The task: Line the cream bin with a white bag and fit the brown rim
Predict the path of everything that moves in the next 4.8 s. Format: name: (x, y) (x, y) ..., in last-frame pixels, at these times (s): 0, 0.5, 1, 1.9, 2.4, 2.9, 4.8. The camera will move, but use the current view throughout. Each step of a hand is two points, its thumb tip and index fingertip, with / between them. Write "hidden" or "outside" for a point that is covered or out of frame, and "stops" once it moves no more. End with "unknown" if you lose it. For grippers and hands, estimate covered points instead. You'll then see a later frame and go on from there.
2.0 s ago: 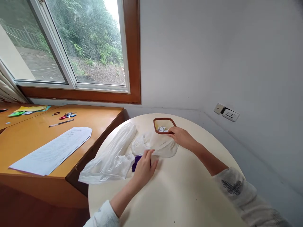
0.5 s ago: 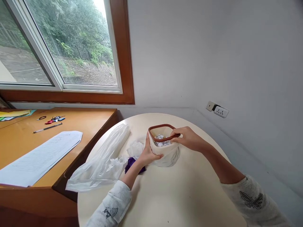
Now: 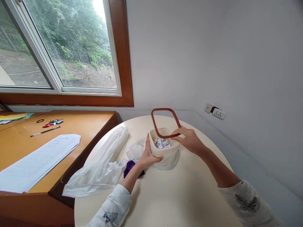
brown square rim: (166, 123) (199, 152) (201, 164) stops
white bag with crumpled paper: (162, 153) (162, 153) (162, 153) (158, 150) (160, 137) (160, 144) (162, 106)
left hand: (163, 158)/(148, 133) (150, 144)/(144, 131) (139, 146)/(136, 141) (138, 136)/(137, 135) (131, 124)/(129, 123) (123, 147)/(124, 141) (165, 117)/(166, 112)
right hand: (173, 137)/(172, 138) (202, 164)/(201, 163) (206, 173)/(203, 169) (176, 140)/(176, 142) (190, 126)/(185, 125) (192, 145)/(187, 140) (179, 80)/(176, 83)

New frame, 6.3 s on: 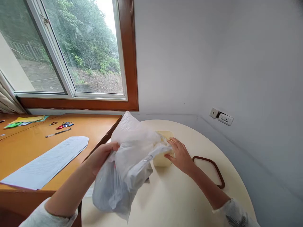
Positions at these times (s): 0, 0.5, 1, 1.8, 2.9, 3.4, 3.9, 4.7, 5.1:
cream plastic bin: (163, 151) (161, 140) stops
white bag with crumpled paper: hidden (136, 180) (143, 191) (152, 177) (158, 210) (168, 195) (166, 181) (169, 166) (168, 171)
right hand: (167, 154)/(166, 141) (183, 138)/(178, 123) (156, 202)/(145, 166) (191, 175)/(195, 178) (152, 177)/(152, 180) (170, 164)/(167, 164) (172, 171)/(168, 169) (164, 169)/(169, 174) (172, 167)/(173, 171)

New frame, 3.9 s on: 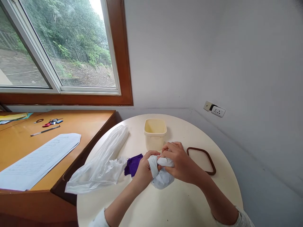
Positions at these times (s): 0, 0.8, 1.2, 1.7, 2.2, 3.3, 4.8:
white bag with crumpled paper: (161, 173) (164, 157) (164, 162) (164, 166) (164, 167) (162, 165) (160, 162)
left hand: (164, 165)/(163, 160) (158, 164)/(163, 161) (162, 161)/(164, 166) (168, 160)/(162, 164) (160, 155)/(161, 164) (161, 161)/(156, 169) (164, 150)/(165, 152)
right hand: (167, 163)/(162, 162) (159, 162)/(164, 166) (167, 159)/(168, 162) (168, 154)/(167, 157) (167, 155)/(165, 153) (167, 154)/(166, 155) (161, 161)/(158, 153)

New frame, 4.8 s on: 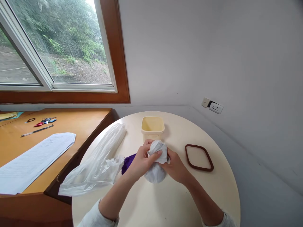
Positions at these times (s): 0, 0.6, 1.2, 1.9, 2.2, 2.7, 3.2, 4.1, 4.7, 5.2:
cream plastic bin: (153, 129) (153, 129) (153, 129) (153, 129) (153, 129) (153, 129) (155, 142) (162, 154) (166, 157) (167, 156)
white bag with crumpled paper: (156, 163) (182, 119) (169, 119) (172, 120) stops
purple cloth: (128, 163) (128, 163) (128, 163) (131, 157) (138, 165) (141, 169) (176, 140) (149, 152) (157, 147) (157, 167)
left hand: (162, 150)/(163, 151) (141, 151)/(144, 153) (138, 151)/(142, 153) (139, 167)/(144, 165) (143, 171)/(148, 172) (149, 140)/(148, 130) (151, 154)/(150, 154) (157, 176)/(149, 140) (163, 176)/(152, 142) (165, 176)/(153, 146)
right hand: (158, 160)/(156, 152) (185, 113)/(185, 113) (174, 119)/(175, 115) (172, 149)/(167, 146) (156, 170)/(144, 168) (150, 164)/(146, 166) (178, 129)/(170, 130) (157, 166)/(156, 168) (164, 162)/(158, 153) (161, 171)/(158, 172)

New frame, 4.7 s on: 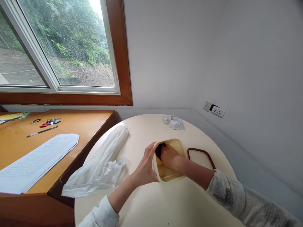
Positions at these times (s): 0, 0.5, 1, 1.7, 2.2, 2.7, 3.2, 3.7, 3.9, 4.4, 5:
cream plastic bin: (169, 160) (170, 159) (172, 162) (167, 152) (163, 146) (164, 153) (165, 152) (166, 146) (165, 144) (162, 147) (164, 149)
purple cloth: (160, 150) (161, 168) (168, 168) (169, 163) (157, 159) (157, 159) (162, 161) (169, 163) (166, 158) (163, 158) (157, 154)
left hand: (166, 180)/(155, 145) (168, 180)/(156, 149) (166, 178)/(161, 149) (158, 167)/(160, 134) (159, 160)/(148, 140) (158, 161)/(153, 143) (158, 162)/(154, 139) (155, 161)/(155, 133) (159, 161)/(151, 139) (157, 160)/(148, 138) (157, 162)/(154, 139)
right hand: (166, 165)/(160, 156) (163, 174)/(160, 176) (169, 173)/(174, 182) (175, 172)/(169, 167) (155, 165)/(154, 159) (157, 162)/(156, 164) (166, 166)/(162, 167) (177, 167)/(168, 162) (170, 164)/(165, 163) (168, 161)/(165, 161) (162, 159)/(162, 160)

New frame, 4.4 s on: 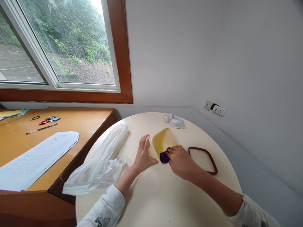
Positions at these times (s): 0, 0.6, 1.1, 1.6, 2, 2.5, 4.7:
purple cloth: (165, 156) (158, 152) (166, 161) (159, 153) (162, 153) (158, 150) (177, 138)
left hand: (159, 158)/(150, 137) (159, 161)/(156, 137) (157, 162)/(157, 131) (159, 153)/(150, 139) (158, 158)/(154, 138) (157, 159)/(152, 138) unknown
right hand: (170, 159)/(167, 160) (163, 158)/(164, 158) (172, 165)/(167, 163) (158, 155)/(157, 156) (167, 156)/(168, 160) (163, 156)/(163, 157) (180, 142)/(175, 144)

